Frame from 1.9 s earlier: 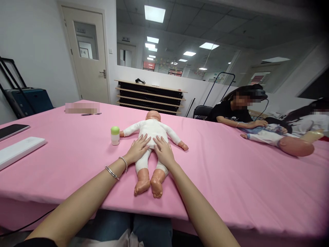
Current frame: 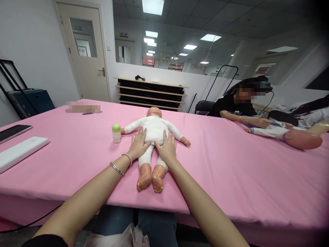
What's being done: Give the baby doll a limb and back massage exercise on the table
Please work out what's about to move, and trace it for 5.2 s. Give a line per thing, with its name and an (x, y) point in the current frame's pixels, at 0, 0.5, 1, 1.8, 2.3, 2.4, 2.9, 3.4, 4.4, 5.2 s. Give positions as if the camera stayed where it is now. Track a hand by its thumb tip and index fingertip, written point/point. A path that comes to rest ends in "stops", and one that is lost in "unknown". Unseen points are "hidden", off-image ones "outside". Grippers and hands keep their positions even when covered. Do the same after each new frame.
left hand: (152, 142)/(148, 129) (150, 140)/(148, 132) (148, 140)/(147, 135) (148, 137)/(149, 135) (159, 126)/(159, 121) (158, 127)/(155, 122) (157, 128)/(160, 125) (157, 129)/(160, 125) (155, 127)/(152, 122) (142, 124)/(141, 123)
right hand: (155, 141)/(163, 131) (160, 139)/(163, 134) (150, 131)/(148, 127) (162, 134)/(161, 129) (162, 134)/(161, 130) (161, 135)/(160, 130) (161, 135)/(161, 130) (161, 135)/(161, 130) (170, 129)/(174, 127) (171, 129)/(174, 127)

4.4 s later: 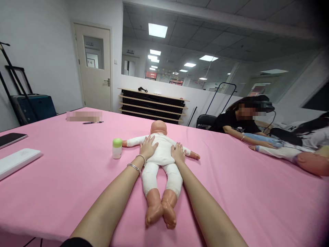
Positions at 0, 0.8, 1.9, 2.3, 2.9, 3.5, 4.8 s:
left hand: (158, 143)/(154, 136) (144, 138)/(143, 136) (147, 138)/(148, 134) (147, 139)/(147, 136) (140, 139)/(141, 134) (145, 139)/(145, 136) (141, 139)/(142, 133)
right hand: (173, 145)/(177, 142) (175, 145)/(178, 143) (171, 145)/(170, 138) (171, 146)/(172, 140) (174, 147)/(177, 142) (172, 147)/(172, 142) (171, 146)/(173, 140)

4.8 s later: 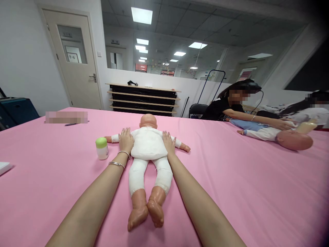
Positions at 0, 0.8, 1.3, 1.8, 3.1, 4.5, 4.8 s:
right hand: (162, 139)/(164, 132) (162, 139)/(167, 130) (167, 139)/(174, 133) (165, 139)/(172, 133) (162, 140)/(164, 136) (162, 140)/(163, 134) (167, 140)/(173, 136)

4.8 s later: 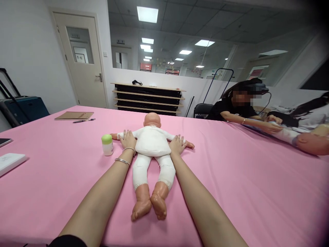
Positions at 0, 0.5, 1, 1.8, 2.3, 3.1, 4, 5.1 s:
left hand: (134, 136)/(130, 131) (135, 136)/(134, 131) (142, 138)/(144, 130) (143, 137)/(144, 130) (130, 138)/(127, 131) (143, 176)/(149, 182) (148, 165)/(153, 158) (154, 181)/(156, 187)
right hand: (170, 140)/(177, 136) (170, 140)/(176, 135) (166, 139)/(166, 133) (165, 140)/(164, 134) (176, 142)/(183, 137) (169, 175)/(158, 177) (156, 164)/(152, 168) (155, 179)/(153, 183)

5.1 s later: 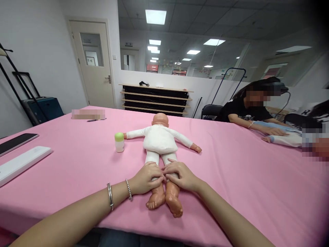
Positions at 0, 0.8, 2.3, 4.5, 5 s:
left hand: (163, 177)/(166, 183) (157, 163)/(160, 160) (150, 158)/(151, 164) (162, 125)/(154, 123) (170, 125)/(155, 120)
right hand: (165, 175)/(163, 179) (170, 163)/(164, 159) (166, 173)/(162, 174) unknown

